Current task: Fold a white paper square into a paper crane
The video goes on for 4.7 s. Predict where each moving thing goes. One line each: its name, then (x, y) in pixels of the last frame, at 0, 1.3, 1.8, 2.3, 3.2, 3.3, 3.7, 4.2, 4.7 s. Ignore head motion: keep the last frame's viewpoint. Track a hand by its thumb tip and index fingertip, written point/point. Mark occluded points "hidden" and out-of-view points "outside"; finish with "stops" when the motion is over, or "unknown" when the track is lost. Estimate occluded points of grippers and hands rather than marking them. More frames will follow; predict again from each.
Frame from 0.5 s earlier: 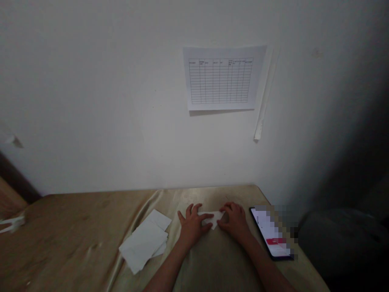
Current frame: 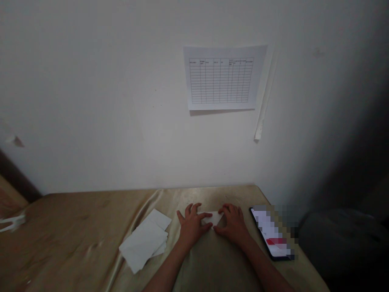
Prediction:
left hand: (209, 224)/(210, 215) (209, 224)/(210, 216) (208, 224)/(209, 212) (200, 216)/(202, 213) (203, 219)/(199, 212) (205, 221)/(199, 210) (210, 227)/(199, 209) (207, 226)/(198, 210) (202, 219)/(197, 212)
right hand: (217, 228)/(219, 214) (227, 211)/(225, 209) (228, 209)/(226, 209) (225, 213)/(221, 211) (222, 218)/(222, 212) (221, 220)/(222, 212) (217, 225)/(221, 212) (216, 228)/(220, 212) (221, 220)/(221, 212)

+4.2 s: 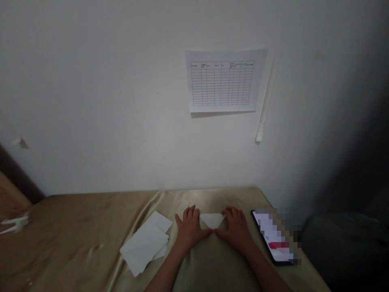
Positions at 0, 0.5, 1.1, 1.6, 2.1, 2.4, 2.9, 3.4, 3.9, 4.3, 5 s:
left hand: (208, 228)/(199, 212) (203, 221)/(198, 214) (196, 217)/(197, 212) (198, 217)/(200, 212) (202, 222)/(204, 214) (201, 221)/(202, 210) (200, 221)/(201, 209) (207, 222)/(209, 216) (210, 222)/(212, 215) (213, 226)/(213, 215) (212, 225)/(210, 211)
right hand: (217, 231)/(222, 215) (222, 223)/(223, 214) (229, 213)/(229, 212) (230, 214)/(227, 212) (223, 220)/(219, 216) (219, 224)/(218, 218) (220, 224)/(220, 222) (222, 214)/(224, 217) (218, 218)/(217, 218) stops

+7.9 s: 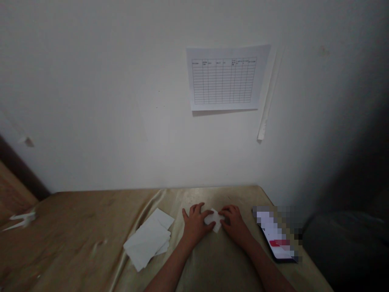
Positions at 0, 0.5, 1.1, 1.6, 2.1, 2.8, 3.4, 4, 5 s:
left hand: (214, 225)/(213, 213) (213, 222)/(212, 209) (212, 223)/(212, 209) (209, 223)/(209, 215) (205, 227)/(206, 220) (209, 224)/(210, 215) (212, 222)/(212, 210) stops

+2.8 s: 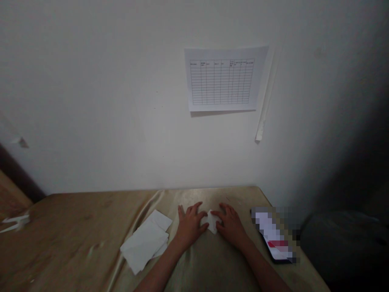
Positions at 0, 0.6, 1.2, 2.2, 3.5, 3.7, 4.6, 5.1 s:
left hand: (207, 225)/(208, 216) (210, 223)/(210, 211) (210, 223)/(209, 211) (209, 222)/(210, 212) (206, 229)/(205, 222) (204, 230)/(204, 225) (205, 230)/(207, 219) (204, 227)/(208, 220)
right hand: (219, 224)/(212, 213) (218, 225)/(212, 211) (222, 224)/(220, 217) (223, 219)/(219, 211) (219, 224)/(218, 217) (219, 224)/(220, 219) (222, 220)/(224, 221) (225, 223)/(222, 222)

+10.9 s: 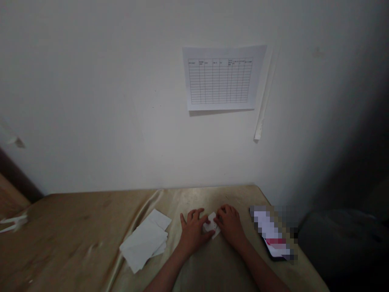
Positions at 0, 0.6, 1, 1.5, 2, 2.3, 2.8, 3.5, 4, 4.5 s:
right hand: (217, 219)/(217, 218) (216, 217)/(216, 215) (217, 216)/(218, 215) (219, 216)/(219, 217) (220, 215)/(219, 214) (220, 215)/(218, 213) (220, 215)/(218, 215) (218, 223)/(218, 218) (216, 228)/(218, 219) (215, 228)/(218, 219)

